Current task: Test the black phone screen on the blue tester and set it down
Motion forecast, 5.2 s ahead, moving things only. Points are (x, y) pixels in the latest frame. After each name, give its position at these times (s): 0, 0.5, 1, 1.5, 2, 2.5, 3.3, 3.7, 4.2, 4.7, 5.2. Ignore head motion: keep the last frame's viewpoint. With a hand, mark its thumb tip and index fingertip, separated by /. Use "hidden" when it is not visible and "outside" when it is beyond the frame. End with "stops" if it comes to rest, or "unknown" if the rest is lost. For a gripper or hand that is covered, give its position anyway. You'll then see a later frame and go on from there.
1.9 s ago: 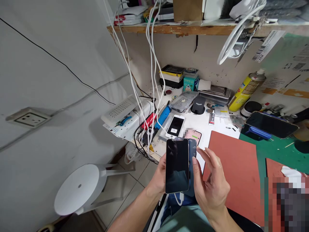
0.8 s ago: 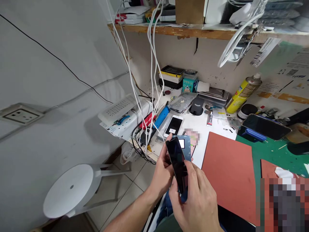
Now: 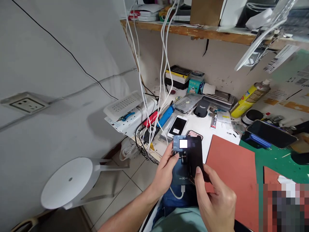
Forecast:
black phone screen: (195, 160) (195, 161) (194, 165) (184, 161) (181, 164) (179, 167) (180, 169) (182, 169) (184, 166) stops
blue screen tester with white cable: (181, 160) (181, 161) (183, 162) (194, 159) (197, 168) (197, 167) (198, 175) (199, 171) (199, 170) stops
left hand: (177, 153)/(174, 142) (177, 153)/(175, 141) (178, 152)/(178, 138) (180, 154)/(180, 142) (182, 158)/(179, 151) (185, 162)/(176, 151) (182, 162)/(178, 152) (184, 162)/(180, 150) (187, 160)/(185, 149) stops
right hand: (200, 172)/(200, 169) (198, 175)/(199, 169) (193, 179)/(196, 169) (177, 176)/(183, 166) (205, 164)/(211, 154) (207, 165)/(212, 154) (206, 168)/(214, 157) (207, 168)/(214, 156) (206, 164)/(214, 154) (205, 162)/(212, 153) (205, 165)/(213, 155)

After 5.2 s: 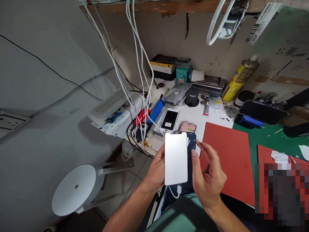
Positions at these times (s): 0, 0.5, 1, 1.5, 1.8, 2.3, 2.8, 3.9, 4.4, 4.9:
black phone screen: (176, 159) (177, 160) (177, 158) (176, 155) (176, 156) (190, 154) (195, 149) (193, 152) stops
blue screen tester with white cable: (190, 159) (191, 160) (191, 151) (190, 151) (189, 151) (179, 155) (175, 154) (173, 157) stops
left hand: (177, 151)/(177, 140) (177, 153)/(178, 144) (178, 150)/(177, 140) (178, 150)/(175, 136) (177, 148)/(175, 136) (175, 144)/(165, 129) (170, 139)/(180, 134) (169, 142)/(177, 133) stops
right hand: (196, 154)/(202, 144) (197, 157)/(204, 145) (182, 175)/(188, 162) (172, 181)/(171, 166) (170, 181)/(172, 167) (191, 171)/(195, 158) (202, 161)/(205, 151) (183, 150)/(179, 153) (182, 150)/(178, 154) (180, 150)/(176, 155)

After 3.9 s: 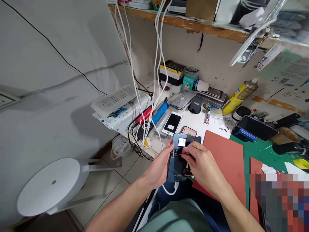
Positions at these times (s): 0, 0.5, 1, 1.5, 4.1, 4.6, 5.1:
black phone screen: (192, 157) (192, 157) (192, 158) (194, 157) (223, 156) stops
blue screen tester with white cable: (176, 159) (175, 158) (174, 159) (176, 159) hidden (171, 63) (174, 63)
right hand: (185, 153)/(182, 156) (184, 153)/(180, 156) (183, 152)/(179, 157) (202, 151)/(202, 147) unknown

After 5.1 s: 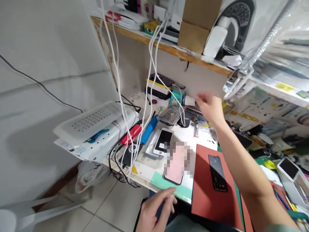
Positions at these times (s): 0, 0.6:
left hand: (171, 199)/(177, 192) (176, 188)/(171, 172)
right hand: (197, 98)/(194, 98) (189, 165)/(184, 152)

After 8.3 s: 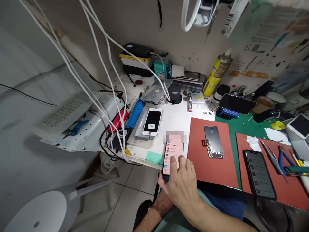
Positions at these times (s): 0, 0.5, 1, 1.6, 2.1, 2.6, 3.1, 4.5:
black phone screen: (213, 142) (213, 142) (213, 142) (213, 142) (213, 142) (212, 137) (212, 138) (215, 162)
right hand: (165, 168)/(171, 155) (160, 150)/(169, 137) (233, 174)/(226, 172) (266, 175)/(272, 168) (233, 143)/(229, 137) (231, 140)/(229, 135) (220, 138)/(223, 130) (239, 142)/(228, 142)

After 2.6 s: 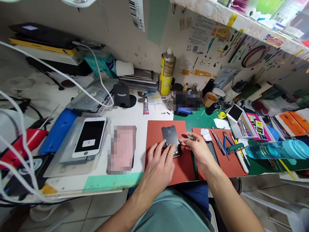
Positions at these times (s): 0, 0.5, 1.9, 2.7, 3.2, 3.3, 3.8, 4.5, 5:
black phone screen: (171, 139) (170, 141) (168, 168) (167, 165) (167, 165) (167, 165) (167, 163) (166, 156) (169, 156)
left hand: (170, 159)/(175, 146) (167, 158)/(171, 143) (170, 159)/(172, 151) (170, 156)/(170, 148) (170, 157)/(170, 150) (169, 156)/(169, 149) (170, 155)/(170, 148) (169, 149)/(168, 142) (173, 149)/(171, 146)
right hand: (183, 140)/(184, 134) (172, 141)/(179, 130) (180, 146)/(176, 145) (184, 150)/(179, 146) (182, 153)/(178, 149) (181, 155)/(178, 150) (184, 150)/(179, 149) (187, 158)/(184, 151) (184, 155)/(181, 152)

